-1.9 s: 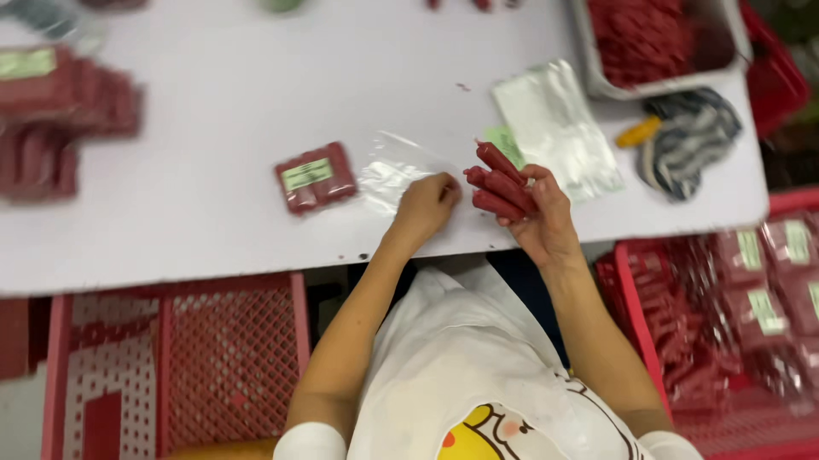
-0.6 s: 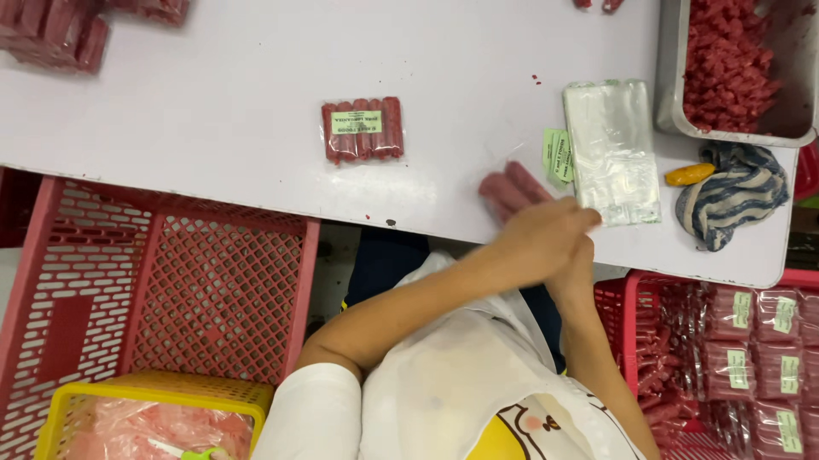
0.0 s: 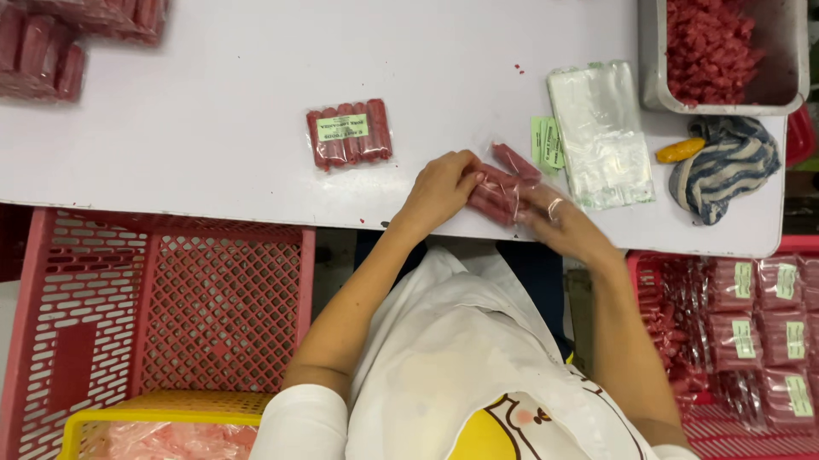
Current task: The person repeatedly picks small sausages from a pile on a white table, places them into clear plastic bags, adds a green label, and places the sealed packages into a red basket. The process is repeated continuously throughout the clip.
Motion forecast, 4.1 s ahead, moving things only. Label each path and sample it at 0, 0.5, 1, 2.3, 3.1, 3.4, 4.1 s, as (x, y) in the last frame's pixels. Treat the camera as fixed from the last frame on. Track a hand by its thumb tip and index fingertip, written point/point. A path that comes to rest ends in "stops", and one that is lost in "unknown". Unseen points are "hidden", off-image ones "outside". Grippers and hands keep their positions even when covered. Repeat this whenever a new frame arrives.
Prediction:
clear plastic bag: (509, 189) (544, 190) (518, 194) (512, 178) (513, 176) (510, 176) (488, 165)
bunch of red sausages: (502, 187) (521, 179) (514, 185) (502, 169) (508, 172) (507, 171) (489, 154)
single red sausage: hidden hidden hidden (536, 201) (528, 194) (502, 180) hidden
left hand: (479, 180)/(479, 175) (488, 172)/(485, 161) (482, 178)/(480, 159) (496, 170)/(478, 148) (492, 162)/(476, 142) (484, 175)/(483, 146) (468, 221)/(473, 201)
right hand: (515, 217)/(514, 188) (584, 237)/(572, 231) (673, 317)/(678, 321) (547, 215)/(564, 208) (537, 214)/(544, 189) (514, 198)/(512, 190) (483, 197)/(500, 154)

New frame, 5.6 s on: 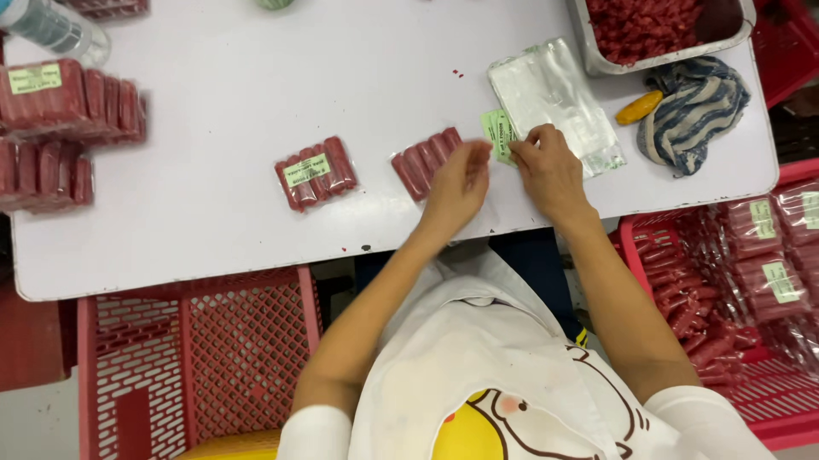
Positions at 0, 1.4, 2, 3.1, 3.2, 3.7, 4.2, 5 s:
clear plastic bag: (429, 167) (429, 167) (434, 176) (458, 195) (468, 188) (452, 219) (409, 230) (391, 198)
bunch of red sausages: (426, 162) (426, 162) (426, 162) (450, 186) (457, 174) (447, 227) (406, 228) (391, 198)
green paper label: (500, 134) (536, 160) (528, 182) (454, 192) (454, 197) (450, 225) (428, 217) (394, 205)
left hand: (489, 175)/(490, 150) (500, 150)/(491, 118) (460, 228)/(456, 225) (447, 200)/(439, 196) (468, 188)/(460, 183) (442, 160)/(442, 162) (404, 243)/(398, 244) (366, 221)/(343, 193)
right hand: (514, 154)/(515, 150) (541, 166)/(543, 157) (531, 187)/(526, 193) (490, 224)/(489, 201) (495, 262)/(484, 230) (476, 213)/(494, 186) (436, 239)/(433, 223) (408, 207)/(400, 162)

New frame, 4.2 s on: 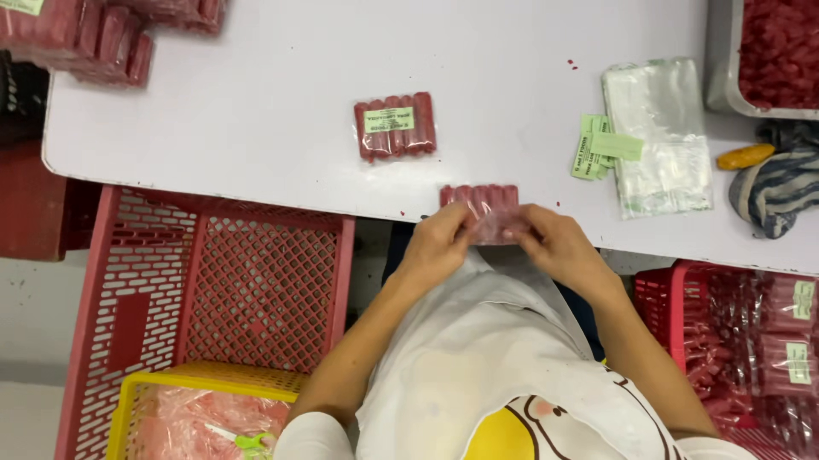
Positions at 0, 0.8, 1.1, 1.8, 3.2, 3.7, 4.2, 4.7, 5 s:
clear plastic bag: (481, 213) (475, 176) (400, 117) (399, 126) stops
bunch of red sausages: (480, 211) (474, 176) (400, 117) (399, 126) stops
green paper label: (507, 206) (473, 184) (399, 107) (396, 114) stops
clear plastic bag: hidden hidden hidden (681, 128) (693, 126) (705, 216) (654, 276) (565, 130) (563, 151)
left hand: (474, 225)/(470, 225) (444, 192)/(434, 156) (370, 105)/(354, 84) (668, 203)/(677, 190) (673, 172)/(676, 175) (710, 238)/(722, 242) (628, 298)/(616, 280) (560, 176)/(568, 177) (572, 184)/(573, 182)
right hand: (511, 231)/(513, 214) (490, 190)/(500, 141) (428, 121)/(431, 86) (708, 212)/(705, 192) (685, 198)/(683, 190) (714, 256)/(716, 244) (652, 305)/(656, 302) (716, 376)/(723, 383) (734, 386)/(749, 383)

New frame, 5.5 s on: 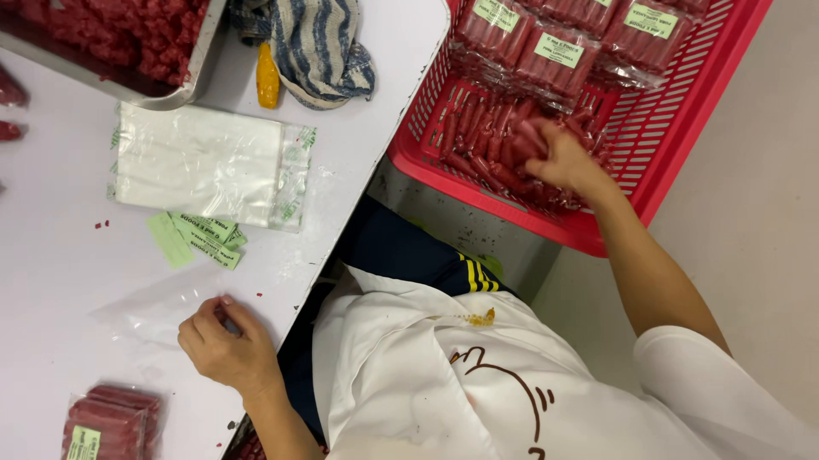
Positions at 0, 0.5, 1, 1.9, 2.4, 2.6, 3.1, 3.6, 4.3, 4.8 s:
clear plastic bag: (160, 310) (155, 310) (153, 313) (132, 356) (165, 323) (150, 346) (149, 362) (203, 324) (207, 332) (234, 298)
bunch of red sausages: (529, 142) (504, 165) (476, 151) (227, 320) (215, 299) (220, 304) (181, 329) (219, 311) (199, 339) (220, 313)
left hand: (216, 301)/(215, 301) (214, 301)/(213, 302) (211, 301)/(213, 302) (179, 330)/(175, 324) (216, 291)/(220, 277) (181, 312)/(185, 297) (208, 331)/(202, 325) (248, 315)/(235, 305) (189, 344)/(185, 337) (204, 333)/(194, 347)
right hand: (527, 168)/(527, 125) (494, 184)/(501, 155) (482, 170)/(479, 128) (237, 322)/(204, 296) (244, 306)/(227, 280) (244, 305)/(218, 287) (220, 321)/(209, 306) (279, 307)/(257, 291) (214, 347)/(214, 338) (380, 224)/(369, 217)

